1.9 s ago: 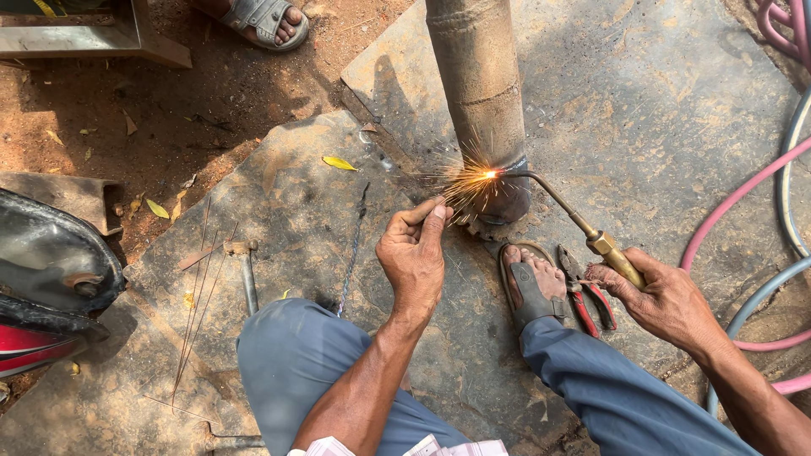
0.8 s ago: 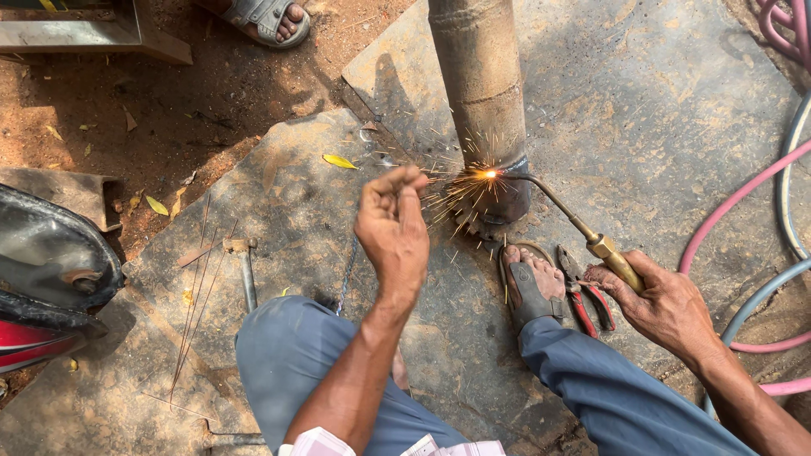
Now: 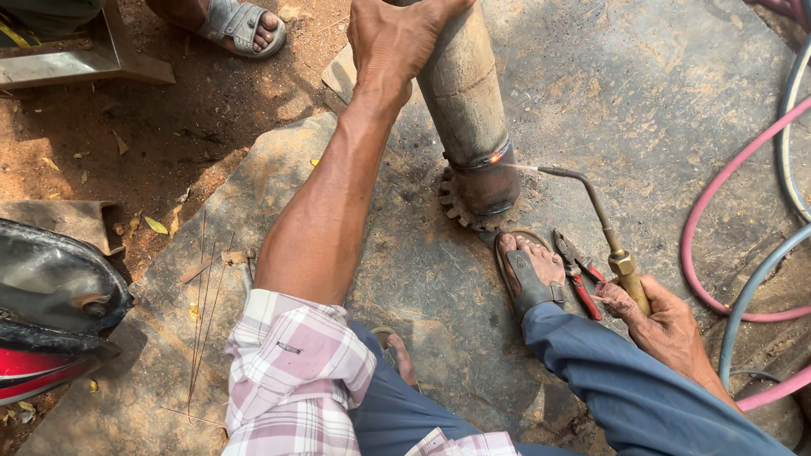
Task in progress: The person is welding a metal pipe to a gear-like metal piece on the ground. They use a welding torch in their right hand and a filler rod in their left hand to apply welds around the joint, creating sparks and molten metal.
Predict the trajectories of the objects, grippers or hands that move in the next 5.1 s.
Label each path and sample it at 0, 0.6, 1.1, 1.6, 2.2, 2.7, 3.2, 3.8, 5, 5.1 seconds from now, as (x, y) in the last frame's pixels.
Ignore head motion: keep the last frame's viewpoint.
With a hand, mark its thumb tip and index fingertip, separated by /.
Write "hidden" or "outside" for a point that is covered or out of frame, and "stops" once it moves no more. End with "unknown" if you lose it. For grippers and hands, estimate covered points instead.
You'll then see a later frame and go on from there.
brass gas welding torch: (620, 260) (584, 235) (564, 235) (566, 241) (581, 246) stops
long metal pipe: (464, 96) (441, 99) stops
short thin filler rod: (373, 104) (368, 33) (400, 194) (416, 192) (431, 182) (439, 186) (439, 185) (443, 188) stops
left hand: outside (357, 64)/(339, 33) (360, 199)/(354, 192) (389, 209)/(382, 197) (407, 206)/(402, 196) (418, 207)/(415, 204) (421, 210)/(416, 206) (425, 212)/(420, 208) stops
right hand: (610, 296)/(607, 289) (573, 269)/(577, 278) (554, 268)/(561, 278) (557, 277)/(563, 280) (575, 282)/(580, 268) stops

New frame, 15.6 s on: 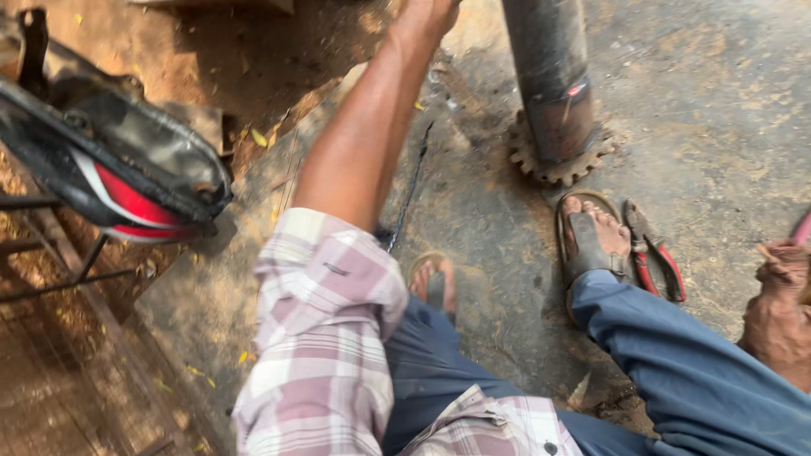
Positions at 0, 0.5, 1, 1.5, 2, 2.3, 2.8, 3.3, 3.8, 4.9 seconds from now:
brass gas welding torch: hidden hidden hidden (772, 235) (696, 231) (680, 233) (675, 236) (672, 237) (671, 234) (659, 203)
thin filler rod: hidden hidden hidden (413, 216) (498, 143) (530, 127) (512, 134) stops

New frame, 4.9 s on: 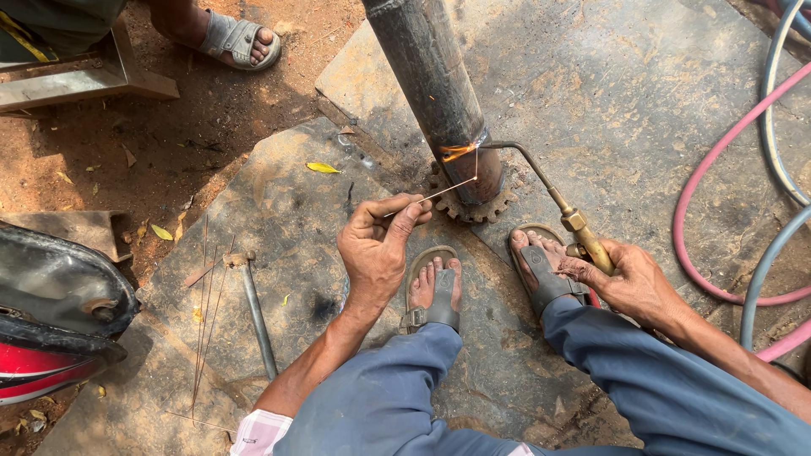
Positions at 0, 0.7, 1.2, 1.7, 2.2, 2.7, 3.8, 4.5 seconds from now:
thin filler rod: (444, 191) (420, 182) (419, 187) (419, 182) stops
left hand: (412, 210)/(408, 202) (379, 204)/(372, 200) (378, 212)/(374, 207) (376, 211)/(372, 205) (376, 210)/(372, 204) (377, 209)/(372, 204) stops
right hand: (564, 269)/(573, 264) (563, 266)/(576, 270) (572, 250)/(576, 262) (569, 251)/(574, 258) (571, 251)/(577, 261) (569, 250)/(573, 253) (573, 249)/(577, 254) (577, 249)/(580, 249)

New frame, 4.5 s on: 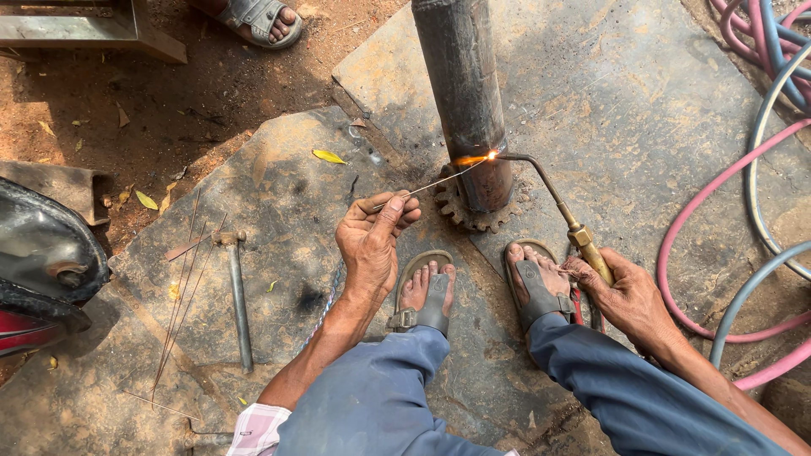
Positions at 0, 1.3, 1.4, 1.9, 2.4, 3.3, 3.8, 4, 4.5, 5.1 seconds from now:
right hand: (575, 270)/(576, 270) (576, 268)/(583, 269) (577, 267)/(583, 268) (578, 267)/(584, 263) stops

